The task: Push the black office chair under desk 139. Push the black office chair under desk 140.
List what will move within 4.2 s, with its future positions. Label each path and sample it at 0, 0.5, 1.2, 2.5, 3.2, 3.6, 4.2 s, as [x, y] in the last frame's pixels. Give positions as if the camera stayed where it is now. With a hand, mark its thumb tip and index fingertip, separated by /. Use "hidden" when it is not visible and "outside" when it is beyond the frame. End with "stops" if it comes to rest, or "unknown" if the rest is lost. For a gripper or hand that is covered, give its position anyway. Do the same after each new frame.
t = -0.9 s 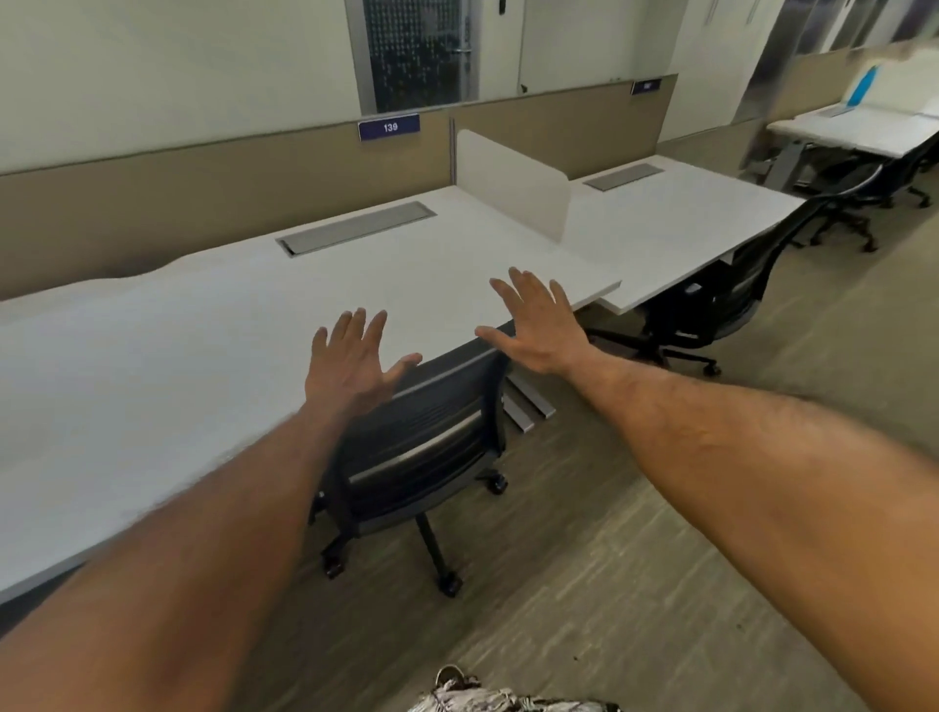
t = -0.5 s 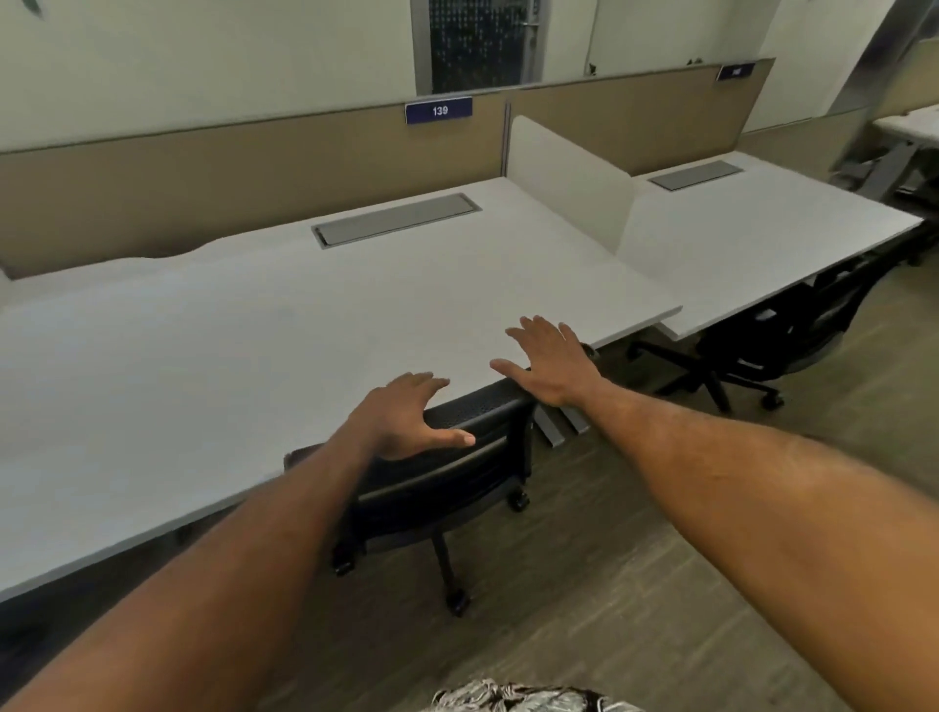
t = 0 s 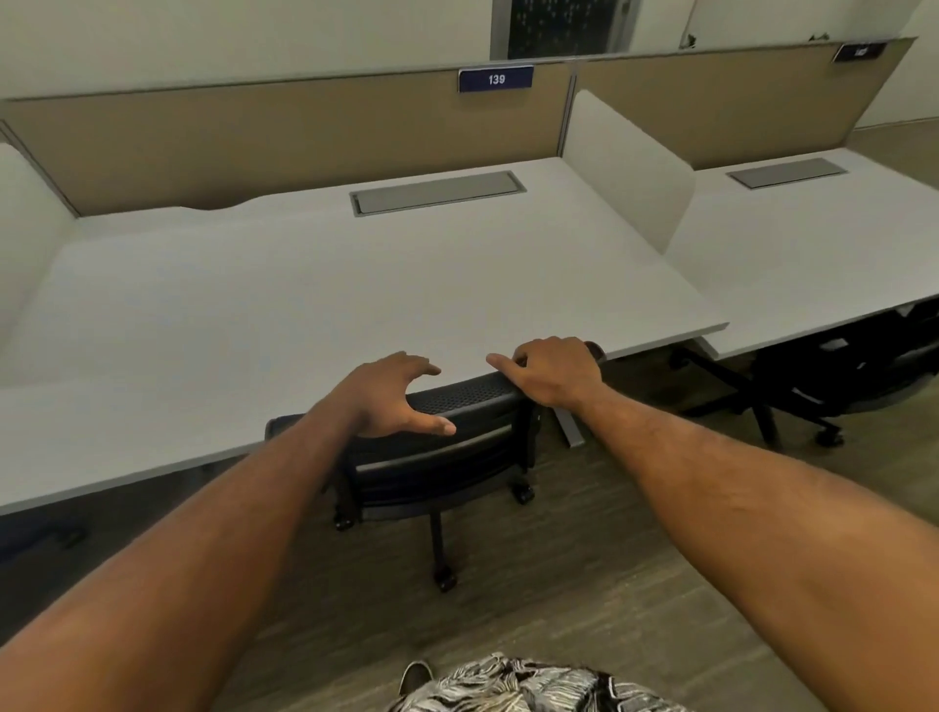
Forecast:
black office chair: [436, 455] [488, 456] [488, 456] hidden hidden hidden hidden
black office chair: [858, 367] [858, 367] [858, 367] [858, 367] [855, 353] [836, 348] [832, 343]
left hand: [454, 427]/[439, 369] [524, 406]/[504, 334] [894, 382]/[871, 336] outside outside outside outside
right hand: [488, 358]/[523, 378] [593, 362]/[611, 331] outside outside outside outside outside

